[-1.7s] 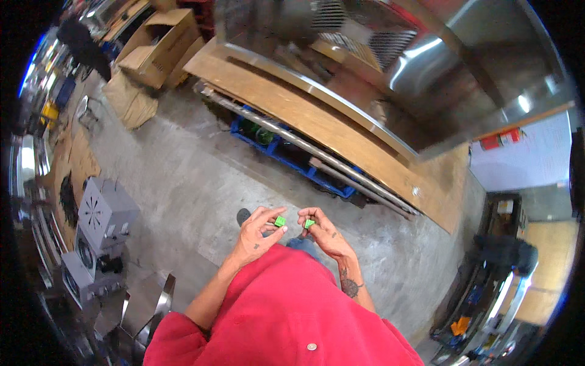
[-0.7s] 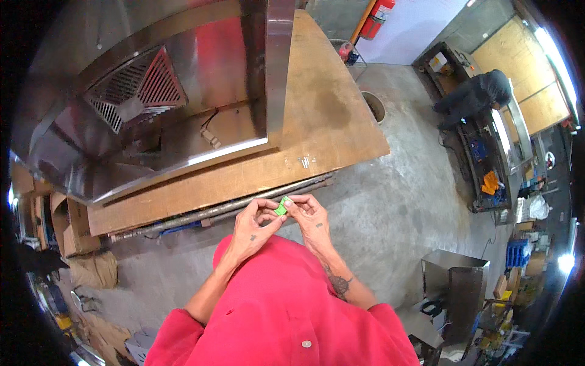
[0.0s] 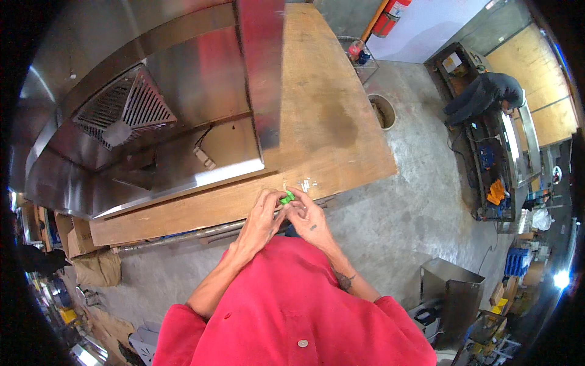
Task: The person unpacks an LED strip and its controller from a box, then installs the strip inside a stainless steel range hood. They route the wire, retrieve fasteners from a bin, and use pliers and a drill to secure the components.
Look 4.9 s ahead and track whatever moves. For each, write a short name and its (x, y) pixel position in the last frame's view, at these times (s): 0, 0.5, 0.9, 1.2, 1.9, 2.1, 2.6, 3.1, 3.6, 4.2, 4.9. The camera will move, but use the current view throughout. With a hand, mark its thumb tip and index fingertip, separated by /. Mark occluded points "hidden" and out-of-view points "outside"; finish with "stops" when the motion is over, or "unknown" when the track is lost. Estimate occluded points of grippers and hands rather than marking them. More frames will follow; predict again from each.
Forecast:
small green connector block: (290, 196) (348, 157) (347, 149) stops
small green connector block: (284, 200) (348, 160) (347, 153) stops
left hand: (286, 209)/(283, 195) (290, 213)/(287, 201) (283, 197)/(275, 188) (291, 192)/(288, 186) (232, 221)/(229, 220) (219, 233)/(208, 234) (255, 319)/(251, 320) outside outside outside (262, 360)/(263, 355)
right hand: (286, 207)/(289, 194) (343, 162)/(348, 157) (334, 168)/(337, 159) (310, 197)/(307, 189) (227, 225)/(226, 223) (222, 218)/(223, 216) (248, 169)/(244, 160) (231, 248)/(219, 243) (243, 292)/(232, 286) (249, 295)/(239, 291) (256, 359)/(259, 353)

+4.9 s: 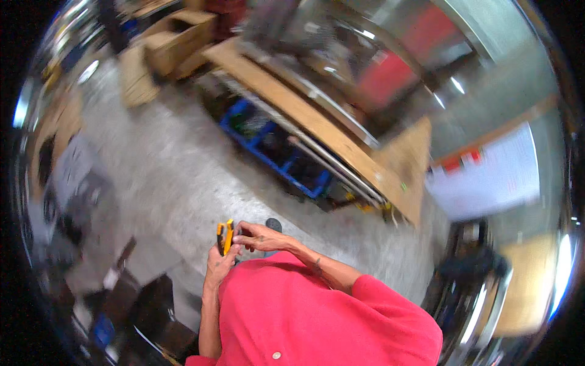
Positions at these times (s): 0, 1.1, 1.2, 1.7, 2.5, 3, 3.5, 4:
yellow and black pliers: (225, 238) (390, 189) stops
red cordless drill: (137, 365) (137, 365) (137, 365) (137, 365) (139, 359) outside (176, 362) (275, 231)
yellow and black screwdriver: (160, 348) (160, 348) (160, 348) (160, 348) (160, 348) (161, 346) (170, 294) (408, 218)
left hand: (238, 244)/(238, 245) (380, 204)/(377, 194) (378, 206)/(376, 199) (218, 258)/(213, 255) (138, 351)/(146, 356) outside (184, 357)/(177, 358) (271, 250)/(260, 234)
right hand: (235, 238)/(237, 240) (382, 209)/(387, 206) (380, 210)/(385, 205) (345, 227)/(345, 223) (316, 232)/(316, 227) (153, 323)/(143, 324) (193, 276)/(189, 274) (392, 229)/(394, 231)

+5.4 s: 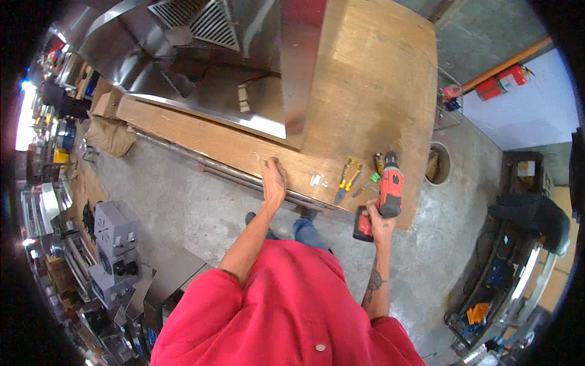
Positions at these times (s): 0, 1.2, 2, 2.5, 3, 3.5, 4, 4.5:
yellow and black pliers: (347, 181) (347, 181) (325, 187) (289, 177) (237, 169) (229, 175) (216, 175) (228, 185)
red cordless drill: (384, 197) (358, 127) stops
small metal clip: hidden hidden hidden hidden (232, 153) (225, 146) (222, 140) (222, 152)
left hand: (280, 165)/(275, 159) (269, 169)/(266, 164) (288, 164)/(284, 165) (259, 151)/(263, 156) (232, 153)/(234, 154) (220, 147)/(224, 140) (213, 144)/(222, 137) (215, 148)/(229, 150)
right hand: (366, 202)/(370, 203) (337, 178)/(349, 165) (323, 185)/(355, 175) (290, 180)/(317, 159) (242, 185)/(247, 165) (233, 184)/(229, 182) (233, 180)/(223, 190) (245, 177)/(241, 198)

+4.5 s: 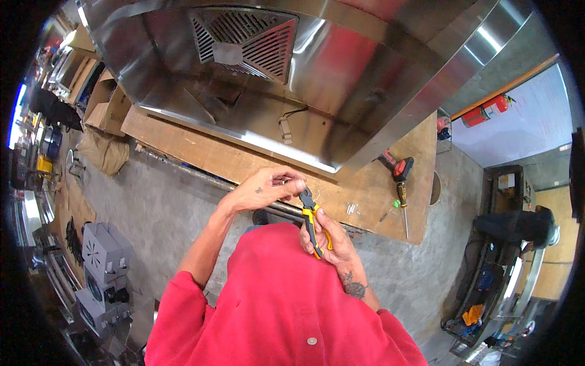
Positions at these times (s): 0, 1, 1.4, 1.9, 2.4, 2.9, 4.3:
yellow and black pliers: (312, 218) (306, 211) (307, 213) (308, 209) (310, 218) (303, 219) (338, 227)
small metal clip: (303, 187) (292, 182) (296, 175) (301, 175) (295, 185) (291, 191) hidden
left hand: (301, 183)/(305, 184) (288, 185)/(293, 186) (290, 174)/(291, 169) (294, 177)/(294, 171) (306, 189)/(299, 194) (301, 196)/(286, 203) (316, 200)/(312, 196)
right hand: (324, 210)/(319, 229) (318, 208)/(312, 226) (319, 212)/(303, 226) (320, 209)/(309, 224) (320, 213)/(313, 229) (305, 218)/(299, 226) (342, 226)/(331, 231)

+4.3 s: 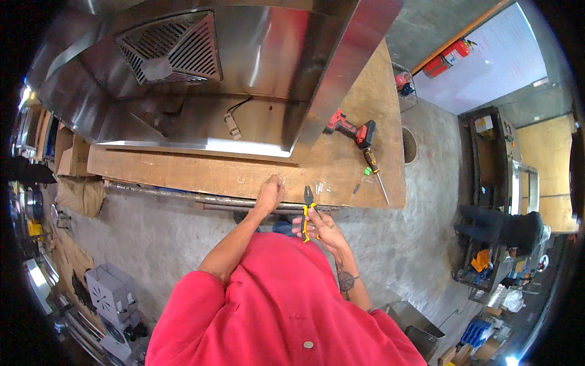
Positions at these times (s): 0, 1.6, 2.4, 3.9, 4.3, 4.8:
yellow and black pliers: (309, 210) (293, 217) (287, 208) (289, 204) (287, 213) (280, 209)
small metal clip: hidden (285, 191) (274, 176) (277, 173) (275, 185) (267, 194)
left hand: (284, 187)/(279, 184) (286, 192)/(275, 200) (271, 178)/(276, 172) (274, 177)/(273, 170) (277, 184)/(273, 192) (270, 191)/(263, 201)
right hand: (312, 209)/(303, 216) (296, 212)/(291, 224) (295, 205)/(284, 219) (302, 200)/(288, 212) (296, 207)/(291, 223) (277, 218)/(284, 219)

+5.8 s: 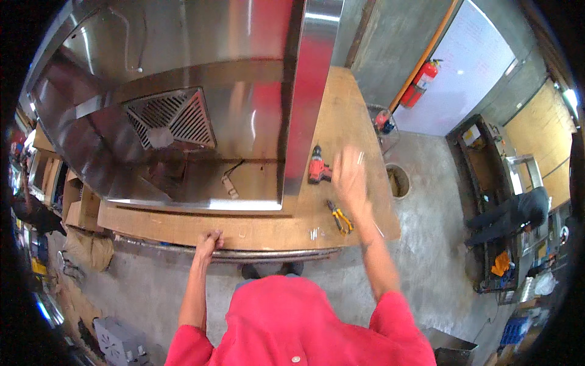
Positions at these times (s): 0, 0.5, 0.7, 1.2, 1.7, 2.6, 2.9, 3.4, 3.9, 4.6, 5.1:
left hand: (219, 231)/(222, 236) (219, 245)/(223, 246) (223, 244)/(227, 247) (234, 245)/(238, 247) (223, 265)/(227, 267) (220, 275)/(225, 275) (223, 269)/(227, 270) (223, 268)/(227, 270) (224, 267)/(229, 268) (227, 261)/(230, 266) (229, 257)/(233, 259)
right hand: (337, 161)/(340, 147) (281, 102)/(263, 79) (286, 230)/(272, 222) (274, 88)/(246, 66) (275, 239)/(262, 232) (282, 222)/(295, 221) (285, 212)/(299, 208) (289, 210)/(298, 210) (286, 220)/(306, 207) outside (297, 236)/(286, 226)

